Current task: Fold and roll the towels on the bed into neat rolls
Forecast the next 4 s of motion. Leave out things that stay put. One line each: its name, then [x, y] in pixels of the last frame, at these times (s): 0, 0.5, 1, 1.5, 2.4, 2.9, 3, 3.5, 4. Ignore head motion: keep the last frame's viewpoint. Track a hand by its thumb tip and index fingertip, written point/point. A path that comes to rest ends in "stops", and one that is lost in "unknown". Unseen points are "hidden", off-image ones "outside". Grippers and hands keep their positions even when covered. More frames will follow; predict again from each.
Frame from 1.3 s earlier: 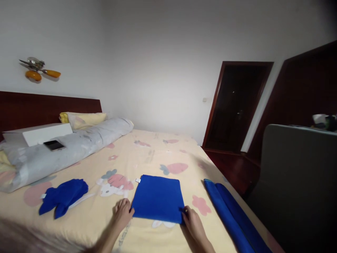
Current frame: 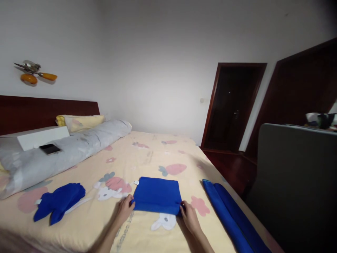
blue towel: [157, 195] [158, 195] [157, 195] [157, 204] [158, 200] [158, 203] [158, 207] stops
left hand: [132, 202]/[134, 201] [152, 210]/[156, 199] [132, 206]/[139, 198] [128, 217]/[133, 215] [139, 213]/[144, 199] [132, 212]/[138, 206] [131, 212]/[136, 207] [145, 215]/[154, 201] [137, 215]/[144, 200]
right hand: [183, 206]/[180, 206] [159, 214]/[158, 200] [181, 213]/[177, 204] [184, 221]/[181, 218] [177, 217]/[173, 204] [182, 212]/[179, 208] [183, 212]/[181, 210] [168, 214]/[165, 202] [179, 217]/[176, 204]

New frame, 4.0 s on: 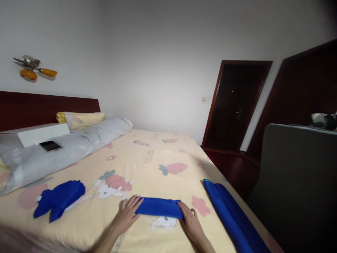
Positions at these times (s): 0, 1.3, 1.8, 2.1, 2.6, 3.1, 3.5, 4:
blue towel: [158, 207] [157, 195] [156, 194] [165, 186] [182, 187] [220, 208] [212, 210] [213, 208]
left hand: [137, 214]/[144, 199] [143, 201]/[147, 188] [132, 199]/[138, 188] [154, 211]/[155, 203] [162, 229]/[164, 212] [159, 226]/[164, 219] stops
right hand: [179, 216]/[176, 204] [169, 202]/[169, 190] [178, 196]/[174, 190] [177, 173]/[173, 168] [193, 169]/[188, 164] [226, 212]/[219, 202] [229, 243]/[222, 232] [221, 221]/[241, 216]

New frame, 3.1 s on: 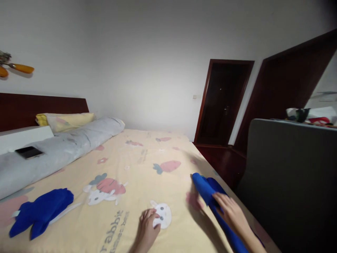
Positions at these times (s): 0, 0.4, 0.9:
blue towel: [212, 201] [205, 204] [206, 202]
right hand: [218, 205]/[211, 196] [221, 234]/[215, 223] [213, 213]/[231, 206]

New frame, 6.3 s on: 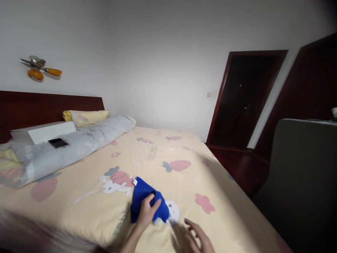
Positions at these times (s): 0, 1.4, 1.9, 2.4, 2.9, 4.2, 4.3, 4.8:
blue towel: [148, 201] [161, 203] [174, 210] [177, 210] [169, 215] [170, 207] stops
left hand: [160, 198]/[159, 202] [129, 176]/[128, 178] [129, 200]/[124, 199] [116, 177]/[117, 178] unknown
right hand: [182, 234]/[180, 217] [216, 203]/[210, 197] [229, 193]/[227, 194] unknown

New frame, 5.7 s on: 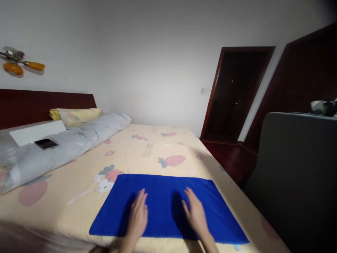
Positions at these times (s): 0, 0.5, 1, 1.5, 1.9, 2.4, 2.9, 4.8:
left hand: [141, 206]/[144, 194] [127, 211]/[125, 199] [135, 200]/[137, 189] [137, 182]/[136, 176] [123, 182]/[121, 176] [156, 190]/[158, 181] [138, 184]/[138, 178] [163, 184]/[165, 179]
right hand: [187, 203]/[186, 193] [200, 216]/[201, 204] [187, 200]/[188, 192] [178, 187]/[179, 180] [204, 188]/[209, 182] [173, 192]/[171, 183] [194, 191]/[196, 184] unknown

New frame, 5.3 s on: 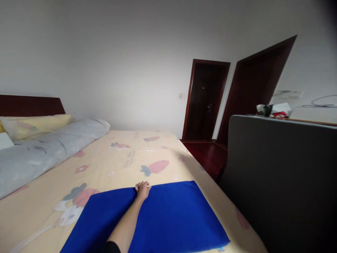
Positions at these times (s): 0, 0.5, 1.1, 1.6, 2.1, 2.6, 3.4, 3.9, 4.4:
blue towel: [150, 216] [147, 211] [140, 200] [139, 188] [141, 183] [142, 184] [139, 184] [138, 185] [137, 171]
left hand: [149, 187]/[150, 186] [138, 163]/[137, 163] [108, 161]/[110, 160] [104, 157]/[105, 154] [108, 155]/[107, 156] [108, 157]/[106, 159] [107, 154]/[104, 157] [106, 158]/[103, 156] [109, 144]/[105, 146]

